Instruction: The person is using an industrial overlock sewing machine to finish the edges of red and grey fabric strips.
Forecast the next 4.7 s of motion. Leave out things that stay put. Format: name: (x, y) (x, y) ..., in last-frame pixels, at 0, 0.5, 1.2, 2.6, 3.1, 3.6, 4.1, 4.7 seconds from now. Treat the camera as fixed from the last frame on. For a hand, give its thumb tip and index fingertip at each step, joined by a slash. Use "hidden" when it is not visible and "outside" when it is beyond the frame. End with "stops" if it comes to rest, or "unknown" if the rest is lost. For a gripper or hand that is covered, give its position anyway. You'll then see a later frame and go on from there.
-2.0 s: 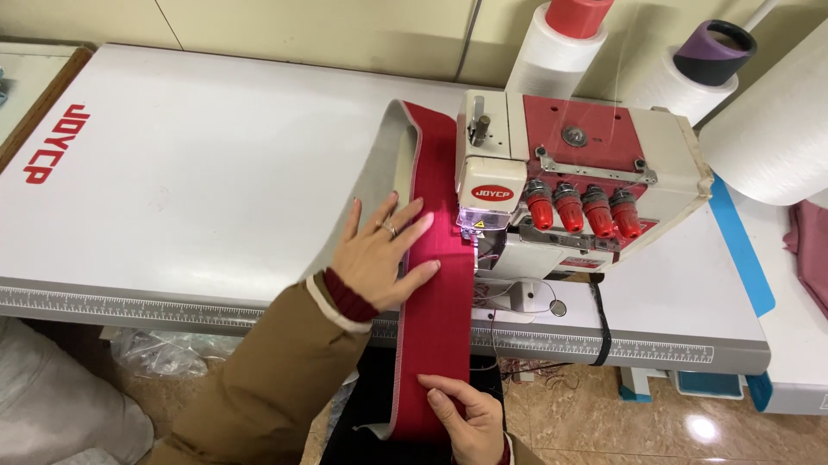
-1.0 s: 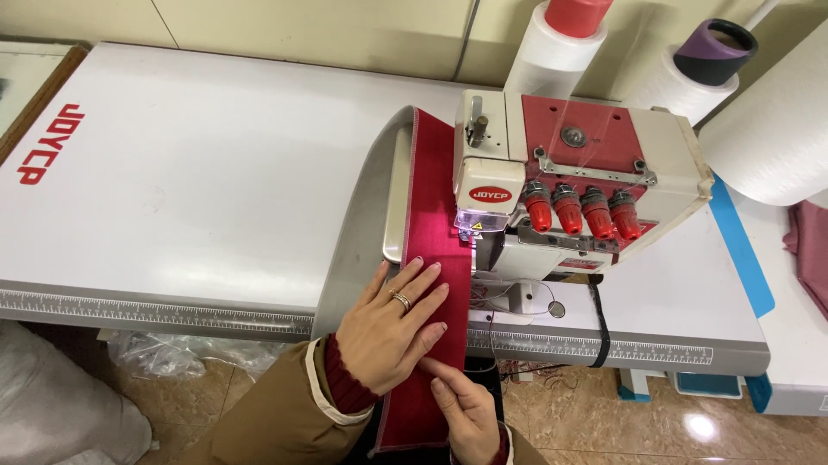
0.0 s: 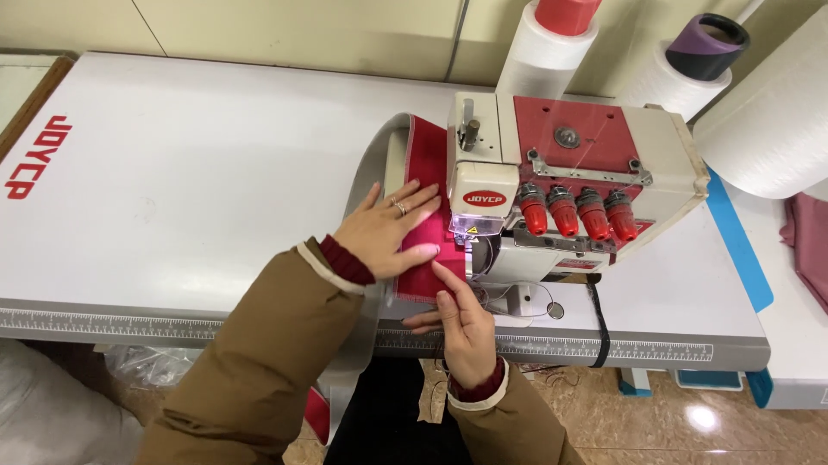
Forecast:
wide red and grey fabric strip: (424, 207) (423, 188) (400, 205) (231, 398) outside outside outside outside
left hand: (441, 248)/(442, 199) (440, 203)/(437, 160) (401, 195)/(384, 188) outside outside outside outside outside
right hand: (442, 296)/(435, 265) (419, 286)/(436, 236) (422, 273)/(445, 231) (249, 439)/(272, 363) outside outside outside outside

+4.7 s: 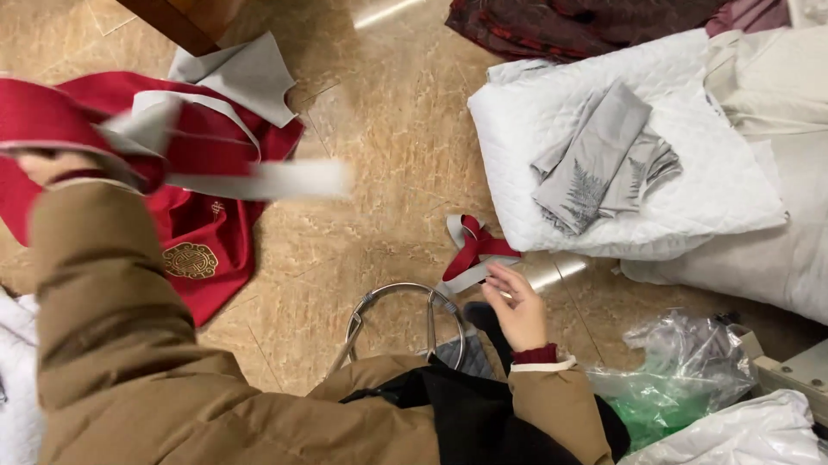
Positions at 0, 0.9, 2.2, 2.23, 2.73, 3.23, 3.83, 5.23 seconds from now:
wide red and grey fabric strip: (129, 145) (555, 360) (555, 360) (555, 360) hidden hidden hidden hidden
narrow red and grey fabric strip: (476, 252) (458, 260) outside outside outside outside outside outside
left hand: (369, 197)/(365, 176) (461, 260)/(460, 258) outside outside outside outside outside outside
right hand: (485, 286)/(491, 267) (555, 278)/(550, 271) outside outside outside outside outside outside

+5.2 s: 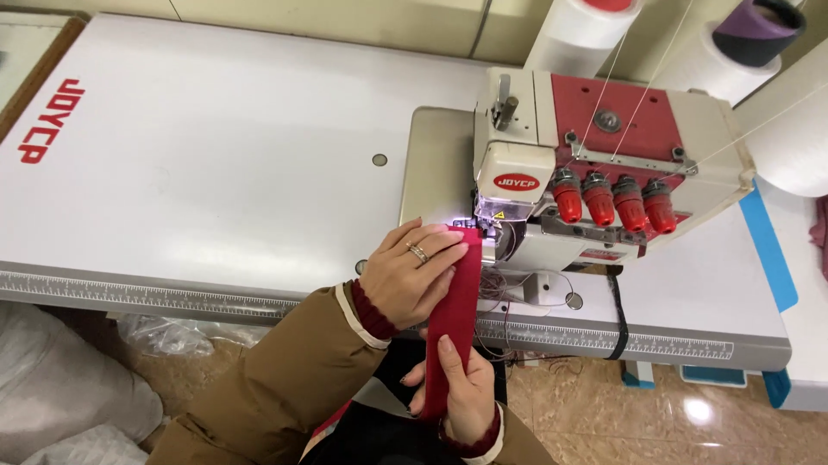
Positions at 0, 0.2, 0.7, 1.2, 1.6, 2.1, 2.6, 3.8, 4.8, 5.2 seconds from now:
narrow red and grey fabric strip: (455, 310) (464, 302) (462, 306) (466, 291) (465, 290) (466, 283) stops
left hand: (451, 265)/(466, 247) (464, 258)/(476, 238) (465, 266)/(478, 239) (464, 277)/(478, 248) stops
right hand: (447, 337)/(421, 334) (456, 330)/(435, 328) (449, 351)/(484, 310) (451, 357)/(448, 347) (447, 360)/(442, 349) (449, 362)/(445, 351) (450, 364)/(446, 353) stops

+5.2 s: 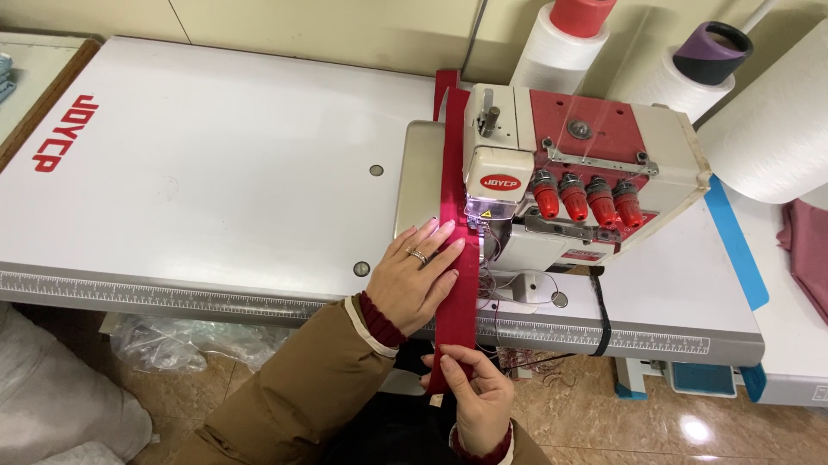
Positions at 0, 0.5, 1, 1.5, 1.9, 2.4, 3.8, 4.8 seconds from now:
narrow red and grey fabric strip: (462, 278) (463, 272) (463, 267) (464, 268) (464, 267) (463, 269) (464, 260) (467, 257)

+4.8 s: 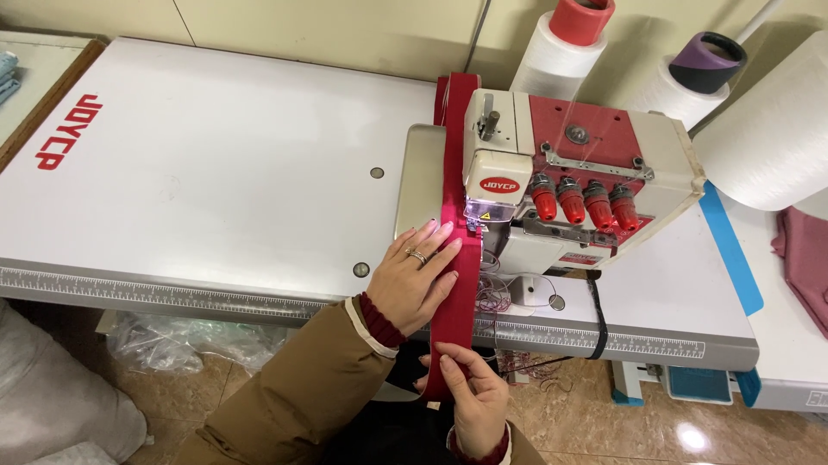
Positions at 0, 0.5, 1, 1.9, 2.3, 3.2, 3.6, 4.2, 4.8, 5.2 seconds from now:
narrow red and grey fabric strip: (466, 258) (464, 260) (464, 255) (456, 230) (453, 184) (438, 138) (374, 174) (336, 175) (330, 172) (388, 196)
left hand: (454, 272)/(460, 242) (454, 273)/(461, 242) (454, 273)/(461, 243) (453, 272)/(461, 242) (456, 235)/(459, 205) (438, 144)/(433, 131) (373, 221)/(388, 197) (435, 240)/(457, 234) (431, 210)/(449, 208) (383, 239)/(400, 212)
right hand: (445, 361)/(438, 346) (448, 358)/(439, 342) (457, 354)/(443, 332) (455, 343)/(445, 322) (458, 289)/(458, 272) (435, 257)/(457, 224) (435, 258)/(451, 227) (430, 269)/(462, 233) (420, 265)/(459, 222) (404, 280)/(429, 235)

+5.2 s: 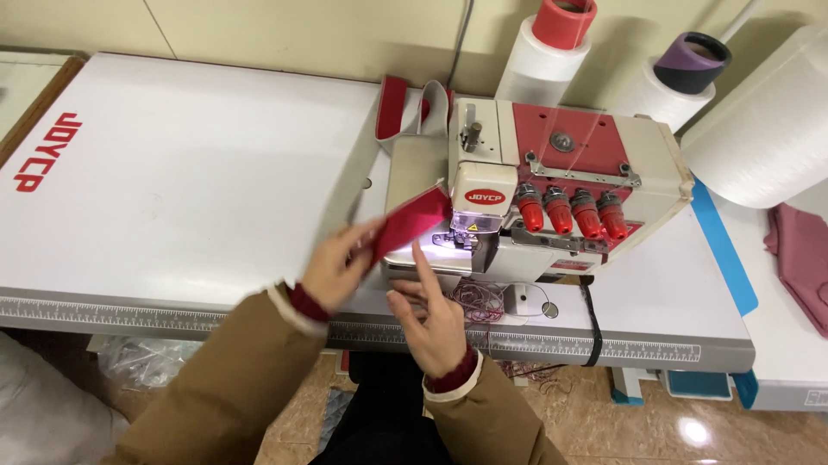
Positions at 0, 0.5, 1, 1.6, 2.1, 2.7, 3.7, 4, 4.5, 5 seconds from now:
narrow red and grey fabric strip: (375, 207) (409, 243) (438, 271) (441, 293) (443, 293) (446, 286) (443, 269) stops
left hand: (372, 250)/(388, 222) (427, 277)/(436, 252) (444, 273)/(449, 245) (443, 276)/(454, 244) (446, 275)/(454, 243) (445, 275)/(454, 242) stops
right hand: (393, 293)/(417, 245) (418, 331)/(409, 315) (434, 341)/(424, 323) (430, 350)/(415, 339) (431, 353)/(416, 343) (439, 356)/(425, 346) (431, 366)/(419, 356) stops

